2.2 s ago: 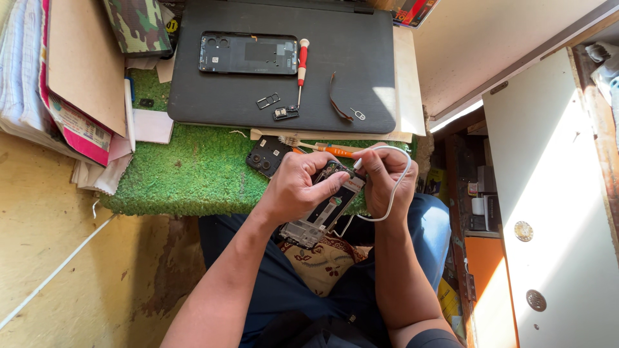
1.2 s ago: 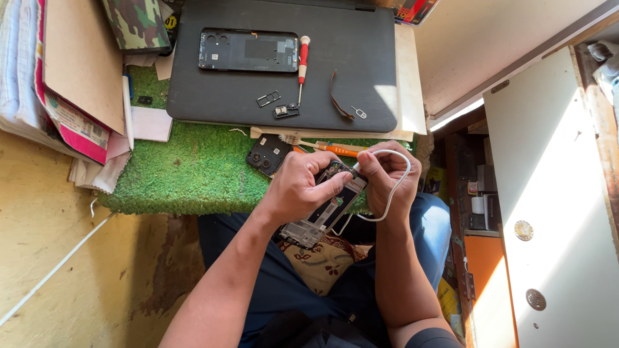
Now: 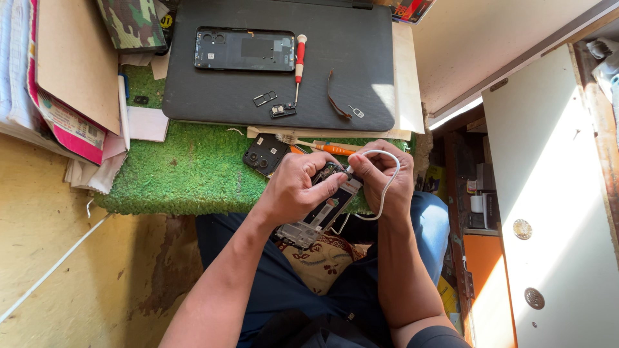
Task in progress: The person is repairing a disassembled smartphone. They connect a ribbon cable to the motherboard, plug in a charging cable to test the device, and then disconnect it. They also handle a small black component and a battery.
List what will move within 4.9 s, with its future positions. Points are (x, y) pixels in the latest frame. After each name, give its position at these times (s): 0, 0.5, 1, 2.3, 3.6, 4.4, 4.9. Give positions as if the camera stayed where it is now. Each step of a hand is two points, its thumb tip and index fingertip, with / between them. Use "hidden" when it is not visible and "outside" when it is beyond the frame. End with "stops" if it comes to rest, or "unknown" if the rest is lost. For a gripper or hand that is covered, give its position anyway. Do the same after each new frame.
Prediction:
left hand: (345, 177)/(343, 176) (342, 169)/(336, 175) (340, 167)/(326, 177) (340, 163)/(322, 174) (339, 165)/(330, 172) stops
right hand: (355, 158)/(358, 157) (360, 150)/(359, 151) (358, 149)/(358, 150) (359, 153)/(360, 149) (366, 147)/(360, 148) (363, 150)/(361, 148) (361, 150)/(366, 145)

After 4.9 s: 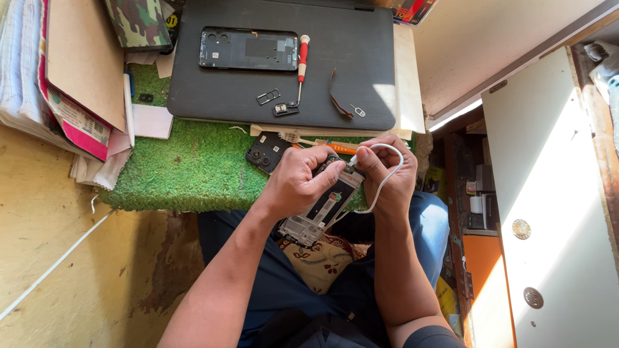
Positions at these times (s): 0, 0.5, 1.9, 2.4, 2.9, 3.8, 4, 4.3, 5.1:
right hand: (362, 150)/(366, 145) (365, 148)/(361, 147) (361, 150)/(356, 153) (359, 151)/(354, 153) (363, 151)/(357, 150) (369, 148)/(362, 148) stops

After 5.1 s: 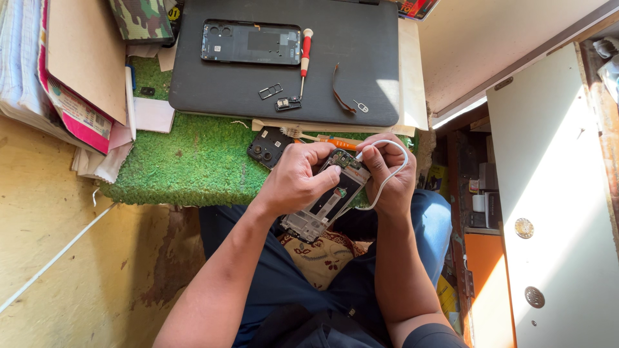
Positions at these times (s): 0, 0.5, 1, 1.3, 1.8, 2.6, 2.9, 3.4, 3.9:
disassembled smartphone chassis: (326, 197) (327, 197) (328, 196) (329, 197) (329, 198) (326, 208) (332, 209) (296, 170) (302, 165)
white charging cable: (384, 183) (385, 184) (385, 183) (383, 184) (382, 186) (401, 175) (403, 176) (403, 181) (399, 171)
left hand: (339, 170)/(340, 168) (340, 170)/(337, 169) (341, 170)/(343, 163) (344, 171)/(345, 165) (345, 171)/(342, 169) (354, 177)/(336, 182) (357, 184)/(339, 188) (303, 130)/(306, 136) (298, 113)/(311, 120)
right hand: (369, 148)/(364, 145) (369, 149)/(366, 146) (369, 149)/(365, 145) (367, 151)/(363, 147) (365, 153)/(363, 149) (391, 139)/(379, 144) (398, 136)/(384, 142) (395, 136)/(389, 129) (432, 125)/(433, 104)

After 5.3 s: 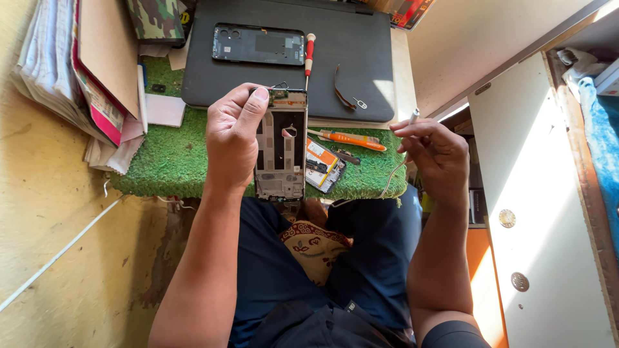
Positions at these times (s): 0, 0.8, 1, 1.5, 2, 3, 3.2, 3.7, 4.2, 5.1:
disassembled smartphone chassis: (281, 145) (292, 150) (291, 151) (296, 153) (300, 155) (304, 160) (304, 163) (303, 162) (301, 161) (314, 162)
white charging cable: (393, 174) (375, 207) (407, 198) (398, 197) (388, 204) (378, 207) (378, 209) (388, 264) (348, 244) (348, 244)
orange ribbon cable: (337, 90) (337, 90) (337, 90) (337, 90) (337, 90) (337, 90) (337, 90) (337, 90) (337, 90) (355, 93)
left hand: (260, 92)/(276, 101) (277, 100)/(291, 106) (278, 101)/(293, 109) (284, 102)/(298, 110) (291, 104)/(303, 114) (297, 114)/(308, 124) (300, 115)/(311, 127) (296, 115)/(307, 126) (294, 115)/(304, 123) (288, 116)/(305, 121)
right hand: (403, 139)/(400, 134) (402, 201)/(396, 198) (423, 192)/(416, 190) (399, 204)/(399, 205) (398, 225)/(396, 230) (392, 242)/(389, 242) (392, 245)/(384, 244) (307, 281)/(288, 283) (390, 138)/(382, 132) (373, 122)/(374, 117)

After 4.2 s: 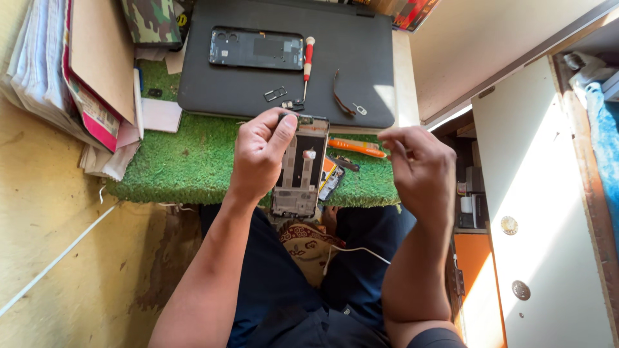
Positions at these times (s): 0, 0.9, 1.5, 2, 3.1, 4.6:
disassembled smartphone chassis: (300, 165) (313, 167) (314, 137) (318, 141) (324, 143) (332, 156)
orange ribbon cable: (335, 97) (354, 98) (303, 140) (305, 142) (308, 151) (308, 163)
left hand: (292, 119)/(304, 127) (287, 120)/(305, 124) (276, 111)/(298, 107) (288, 114)/(299, 100) (301, 126)/(306, 104) (307, 134)/(314, 111)
right hand: (390, 143)/(382, 137) (374, 126)/(374, 121) (327, 163)/(330, 157) (328, 166)/(331, 161) (321, 180)/(323, 174) (339, 164)/(352, 144)

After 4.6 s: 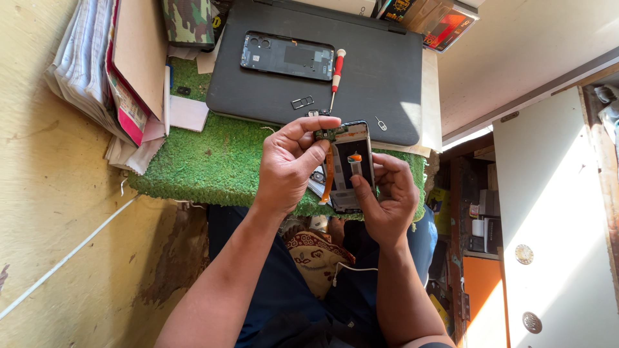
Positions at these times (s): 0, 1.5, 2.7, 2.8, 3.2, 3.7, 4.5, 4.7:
disassembled smartphone chassis: (350, 167) (363, 151) (362, 195) (362, 195) (362, 197) (362, 197) (373, 213) (373, 215)
orange ribbon cable: (329, 174) hidden hidden (365, 196) hidden hidden (368, 210) (367, 214)
left hand: (327, 144)/(336, 121) (349, 165)/(356, 131) (341, 202)/(352, 193) (342, 203)/(352, 193) (343, 204)/(359, 190) (345, 203)/(358, 193) (339, 206)/(351, 196) (338, 208)/(351, 198)
right hand: (355, 176)/(371, 158) (347, 176)/(353, 154) (373, 212)/(367, 196) (374, 213)/(368, 197) (372, 219)/(365, 199) (371, 216)/(366, 198) (388, 223)/(390, 213) (389, 225)/(391, 217)

